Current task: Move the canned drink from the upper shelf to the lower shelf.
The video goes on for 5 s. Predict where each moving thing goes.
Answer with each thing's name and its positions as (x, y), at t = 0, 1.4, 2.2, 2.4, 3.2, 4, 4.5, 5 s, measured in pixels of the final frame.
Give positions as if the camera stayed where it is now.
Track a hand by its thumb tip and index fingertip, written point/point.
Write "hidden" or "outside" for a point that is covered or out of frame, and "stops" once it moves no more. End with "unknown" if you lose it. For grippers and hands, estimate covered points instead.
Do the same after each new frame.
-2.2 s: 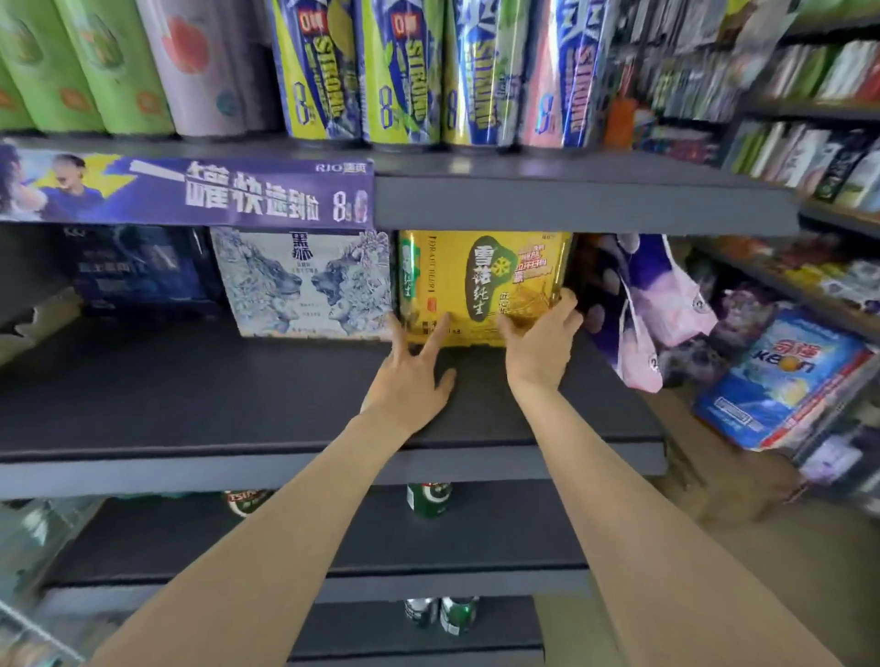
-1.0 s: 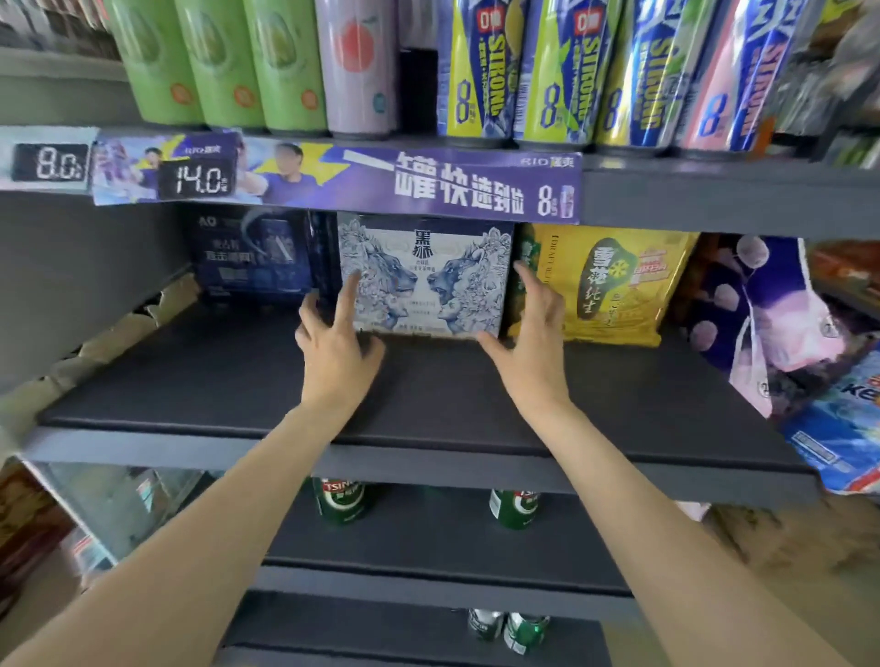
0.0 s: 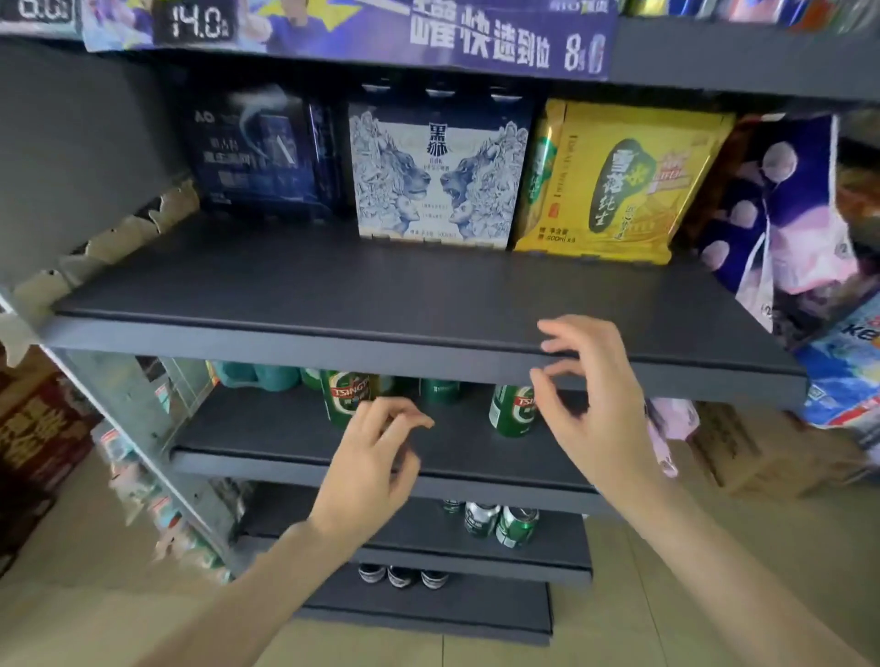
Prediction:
tall green Tsingtao can with red rim: (348, 393) (348, 393) (391, 383) (393, 383) (437, 358) (417, 356) stops
tall green Tsingtao can with red rim: (513, 408) (513, 379) (530, 395) (530, 395) (530, 395) (501, 390) (462, 366) (461, 365)
tall green Snow beer can: (440, 391) (453, 362) (453, 382) (453, 377) (590, 397) (581, 394) stops
tall green Snow beer can: hidden hidden (489, 475) (489, 475) (489, 475) (489, 475) (489, 475) (503, 418)
left hand: (410, 439)/(428, 415) (462, 396)/(430, 356) (410, 403)/(364, 357) (408, 407)/(369, 362) (451, 383)/(419, 355) (428, 392)/(396, 349) (429, 392)/(396, 348) (422, 395)/(391, 363)
right hand: (531, 368)/(531, 322) (484, 418)/(520, 380) (437, 406)/(478, 362) (426, 398)/(465, 367) (557, 414)/(607, 390) (484, 407)/(505, 407) (456, 386)/(485, 365) (495, 377)/(542, 351)

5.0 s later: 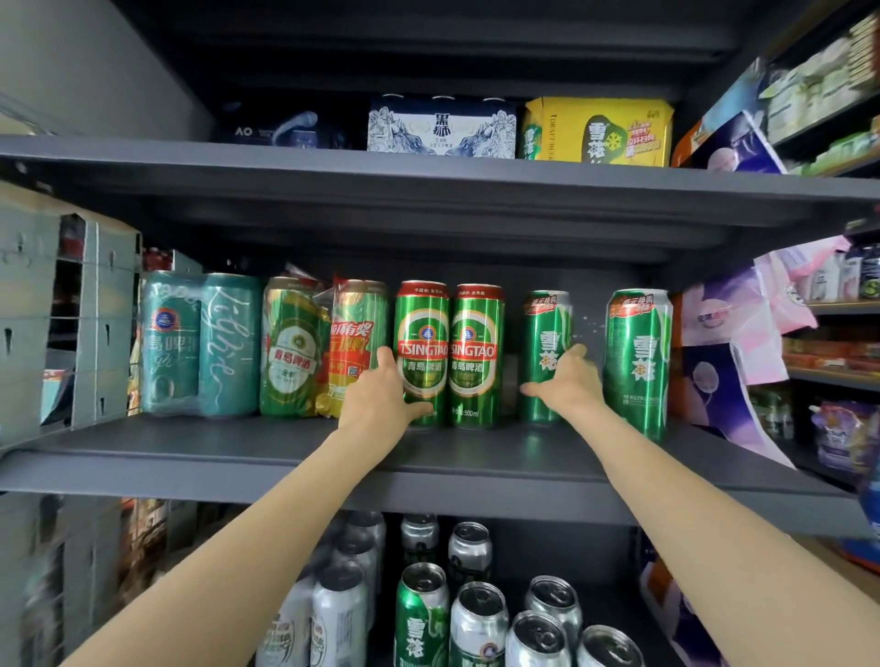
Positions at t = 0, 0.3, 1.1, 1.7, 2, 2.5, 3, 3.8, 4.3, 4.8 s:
tall green Snow beer can: (638, 363) (638, 363) (638, 363) (638, 363) (616, 360) (586, 357) stops
short silver and green Tsingtao can: (480, 627) (480, 627) (480, 627) (480, 627) (480, 627) (480, 627) (480, 627) (480, 627) (480, 627) (474, 645)
short silver and green Tsingtao can: (538, 644) (538, 644) (538, 644) (538, 644) (538, 644) (538, 644) (538, 644) outside (538, 649) outside
left hand: (426, 400)/(386, 357) (426, 399)/(388, 356) (473, 425)/(496, 390) (503, 414)/(518, 371) (532, 427)/(537, 392) (535, 431)/(538, 398) (515, 538)/(533, 500) (434, 666)/(457, 572) (391, 634)/(427, 555) (438, 616)/(412, 578)
right hand: (520, 387)/(570, 353) (519, 390)/(566, 352) (511, 410)/(557, 371) (627, 370)/(675, 326) (602, 405)/(645, 369) (574, 398)/(612, 362) (640, 457)/(656, 411) outside/(542, 636) outside/(537, 585) (487, 657)/(484, 584)

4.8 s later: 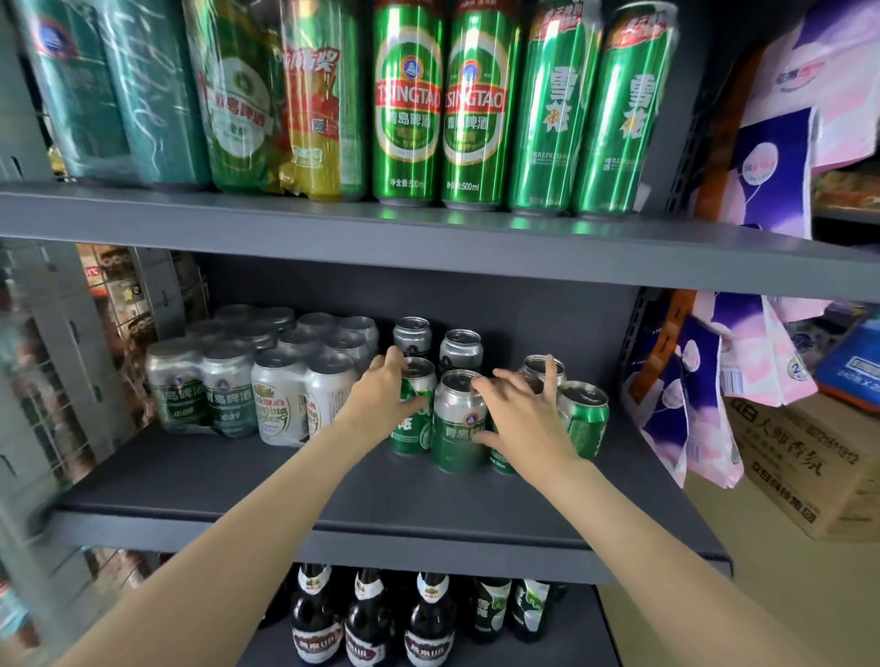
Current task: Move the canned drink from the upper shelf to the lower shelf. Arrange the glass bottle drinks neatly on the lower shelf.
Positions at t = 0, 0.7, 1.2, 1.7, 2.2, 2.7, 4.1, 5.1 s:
short green Snow beer can: (413, 407) (385, 424) (370, 439) (486, 463) (492, 417) (483, 405) stops
short green Snow beer can: (580, 419) (580, 419) (580, 419) (571, 437) (545, 436) (527, 427) (527, 427) (535, 427)
short silver and green Tsingtao can: (458, 421) (409, 363) stops
short silver and green Tsingtao can: (503, 448) (508, 427) (415, 422) (438, 422) (438, 422) (438, 422) (432, 436) (401, 421)
short silver and green Tsingtao can: (542, 374) (542, 374) (542, 374) (542, 374) (542, 374) (544, 375) (585, 458) (455, 434)
left hand: (425, 398)/(400, 368) (397, 410)/(374, 378) (383, 439)/(359, 397) (494, 459)/(475, 410) (492, 407)/(472, 359) (470, 399)/(468, 364) (448, 395)/(456, 350) (403, 408)/(405, 370)
right hand: (470, 430)/(472, 374) (503, 423)/(491, 366) (410, 425)/(403, 369) (556, 430)/(563, 385) (534, 433)/(552, 393) (555, 382)/(533, 365) (579, 462)/(590, 421) (530, 420)/(533, 378)

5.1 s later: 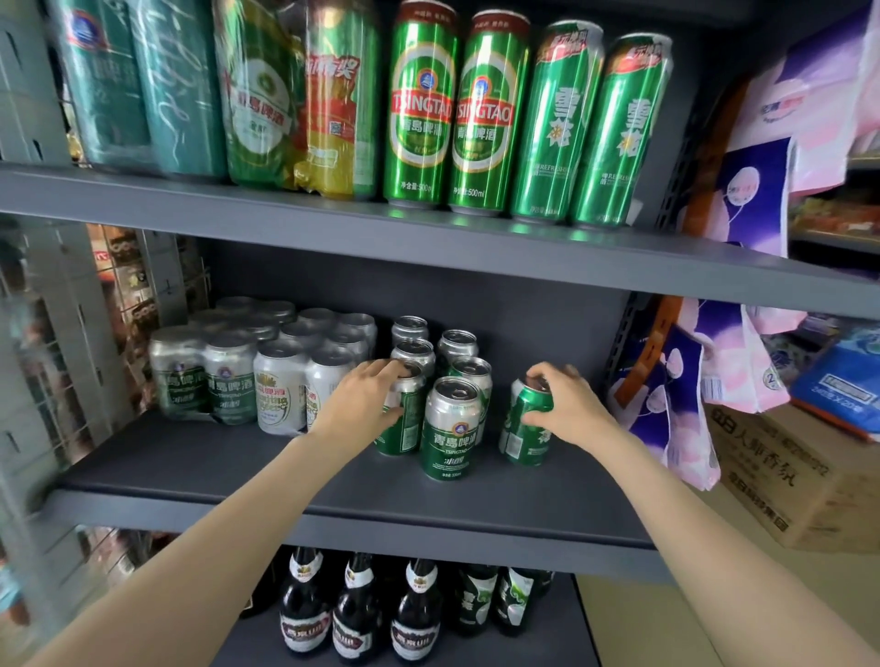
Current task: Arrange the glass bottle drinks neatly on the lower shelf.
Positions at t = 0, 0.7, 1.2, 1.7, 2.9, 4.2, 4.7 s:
short green Snow beer can: (473, 384) (499, 384) (487, 361) stops
short green Snow beer can: (528, 421) (530, 400) stops
short silver and green Tsingtao can: (414, 358) (414, 358) (414, 358) (414, 358) (414, 358) (388, 351) (390, 352)
short silver and green Tsingtao can: (401, 411) (400, 412) (398, 413) (382, 410) (383, 397) (367, 412) (368, 413)
short silver and green Tsingtao can: (451, 429) (451, 429) (450, 428) (467, 414) (435, 383) (464, 414) (464, 414)
left hand: (401, 402)/(405, 365) (404, 394)/(407, 358) (418, 422)/(427, 337) (407, 409)/(424, 335) (381, 391)/(392, 344) (390, 406)/(367, 372) (390, 410)/(368, 376)
right hand: (522, 418)/(526, 378) (503, 375)/(504, 357) (436, 424)/(435, 376) (456, 401)/(461, 362) (436, 385)/(445, 356) (386, 356)/(394, 332) (389, 366)/(382, 335)

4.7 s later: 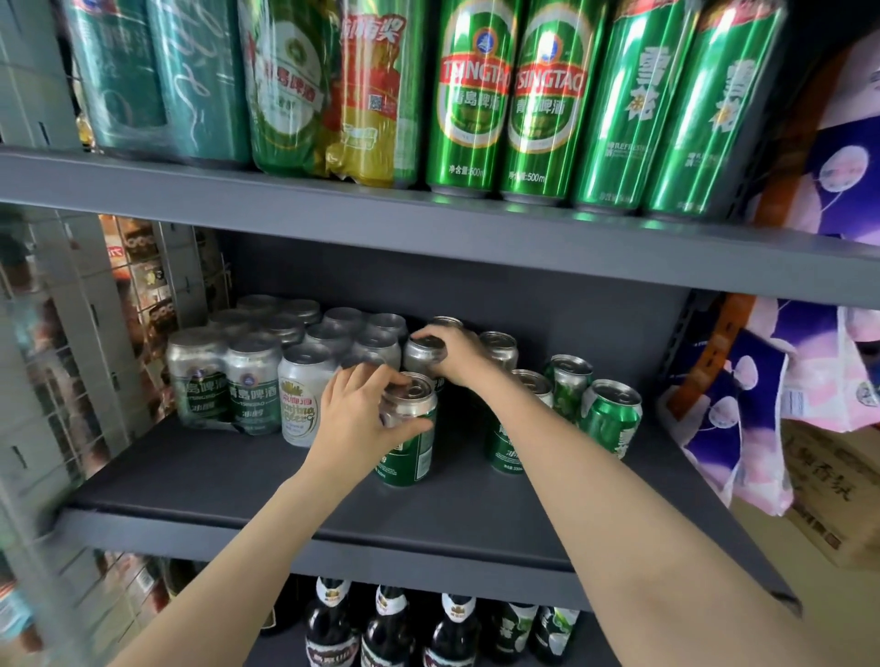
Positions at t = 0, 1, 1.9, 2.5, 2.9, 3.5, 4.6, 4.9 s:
short silver and green Tsingtao can: (425, 358) (443, 351) stops
short silver and green Tsingtao can: (407, 430) (445, 415) stops
short silver and green Tsingtao can: (516, 429) (516, 425) (497, 413) stops
left hand: (429, 425)/(404, 386) (465, 393)/(437, 357) (445, 419)/(434, 372) (447, 424)/(437, 376) (446, 423)/(437, 374) (427, 454)/(427, 377) (428, 459)/(431, 381) (430, 463)/(432, 381)
right hand: (423, 373)/(414, 339) (509, 432)/(500, 367) (494, 375)/(494, 337) (488, 358)/(486, 349) (505, 346)/(498, 338) (502, 428)/(496, 369) (474, 457)/(511, 410) (476, 456)/(513, 410)

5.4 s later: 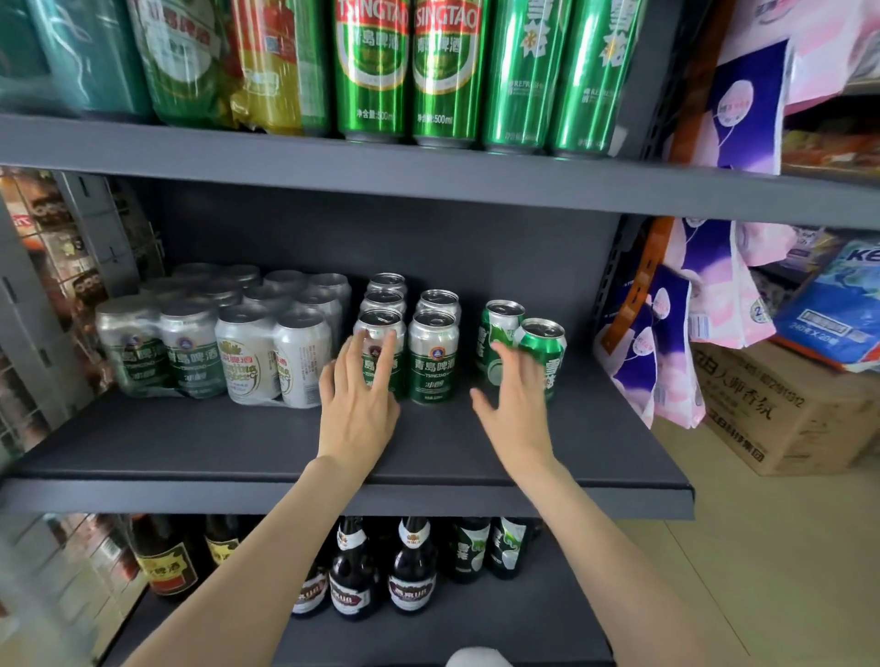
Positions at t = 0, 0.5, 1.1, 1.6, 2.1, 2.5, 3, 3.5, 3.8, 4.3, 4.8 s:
short green Snow beer can: (499, 334) (499, 334) (499, 334) (508, 314) (522, 329) (543, 358) (539, 357) (533, 353) (534, 358) (534, 361) (542, 338)
short green Snow beer can: (542, 356) (516, 368) (482, 365) (483, 358) stops
left hand: (378, 402)/(384, 333) (414, 383)/(435, 322) (405, 383)/(433, 320) (404, 387)/(434, 319) (399, 387)/(434, 319) (411, 397)/(432, 324) (422, 376)/(442, 312) (430, 400)/(429, 327) (425, 403)/(427, 327) (406, 400)/(426, 327) (403, 424)/(407, 366)
right hand: (475, 388)/(492, 340) (508, 368)/(514, 329) (493, 373)/(490, 331) (516, 341)/(508, 303) (515, 330)/(523, 311) (540, 356)/(549, 332) (529, 347)/(545, 331) (522, 347)/(545, 329) (533, 354)/(547, 333) (541, 357)/(525, 319) (499, 376)/(489, 314)

